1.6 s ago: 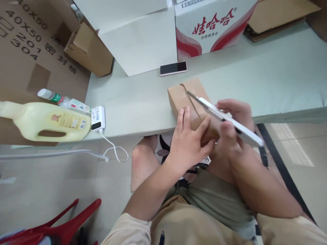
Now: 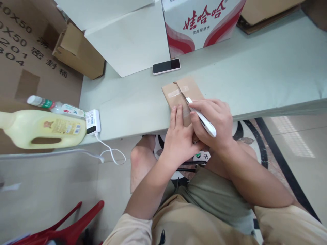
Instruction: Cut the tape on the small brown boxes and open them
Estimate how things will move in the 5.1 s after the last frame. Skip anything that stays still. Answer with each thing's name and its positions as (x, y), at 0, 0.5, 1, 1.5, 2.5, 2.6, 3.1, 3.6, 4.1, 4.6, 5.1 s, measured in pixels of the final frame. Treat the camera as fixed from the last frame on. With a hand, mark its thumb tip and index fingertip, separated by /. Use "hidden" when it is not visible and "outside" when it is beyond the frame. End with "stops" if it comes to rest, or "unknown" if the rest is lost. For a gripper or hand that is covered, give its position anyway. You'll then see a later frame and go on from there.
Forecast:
white utility knife: (200, 116) (193, 113) (194, 114) (200, 115) (200, 112) (197, 112) (191, 110) (194, 110) (198, 113) (195, 115) (201, 110)
left hand: (203, 140)/(197, 113) (203, 141)/(196, 111) (204, 140)/(195, 110) (202, 139)/(197, 113) (193, 130)/(191, 109) (193, 130)/(192, 110) (192, 126)/(191, 108) (191, 125)/(190, 107) (191, 126)/(189, 108) (192, 127)/(191, 109) (192, 128)/(189, 108)

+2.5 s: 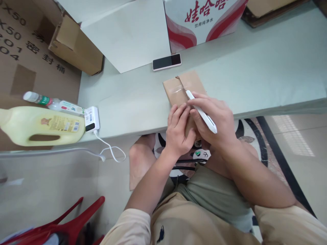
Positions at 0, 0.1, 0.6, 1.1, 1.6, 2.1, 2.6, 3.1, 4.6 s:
small brown cardboard box: (186, 97) (186, 97) (185, 96) (186, 95) (186, 96) (186, 96) (184, 96) (185, 97) (191, 102)
white utility knife: (200, 110) (197, 110) (192, 107) (195, 108) (199, 111) (196, 113) (202, 108) (193, 111) hidden

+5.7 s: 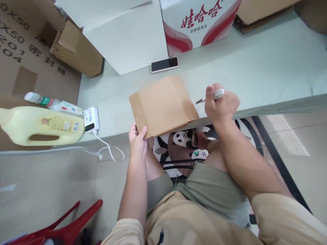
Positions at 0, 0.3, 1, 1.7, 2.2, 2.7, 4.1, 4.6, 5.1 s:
small brown cardboard box: (163, 107) (163, 106) (150, 103) (155, 103) (157, 96) (153, 92) (145, 88) stops
white utility knife: (214, 96) (201, 93) (188, 89) stops
clear plastic cup: hidden hidden (89, 81) (89, 81) (89, 81) (89, 79) (226, 170) (233, 140) (227, 144)
left hand: (147, 126)/(140, 122) (146, 124)/(141, 120) (136, 119)/(130, 114) (135, 121)/(132, 119) unknown
right hand: (207, 85)/(207, 94) (200, 99)/(197, 92) (180, 116)/(175, 101) (172, 114)/(173, 103) (177, 93)/(176, 98) (169, 88)/(171, 95) (228, 178)/(228, 157) (228, 142)/(234, 139) (223, 147)/(229, 143)

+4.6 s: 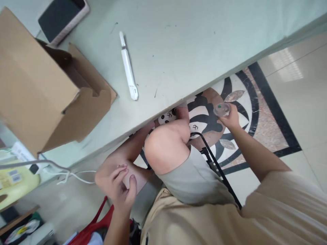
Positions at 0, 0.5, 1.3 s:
clear plastic cup: (222, 110) (216, 111) (216, 119)
left hand: (131, 174)/(129, 171) (139, 164)/(138, 157) (126, 198)/(123, 196)
right hand: (216, 114)/(223, 108) (212, 115)/(218, 107) (224, 123)/(229, 117)

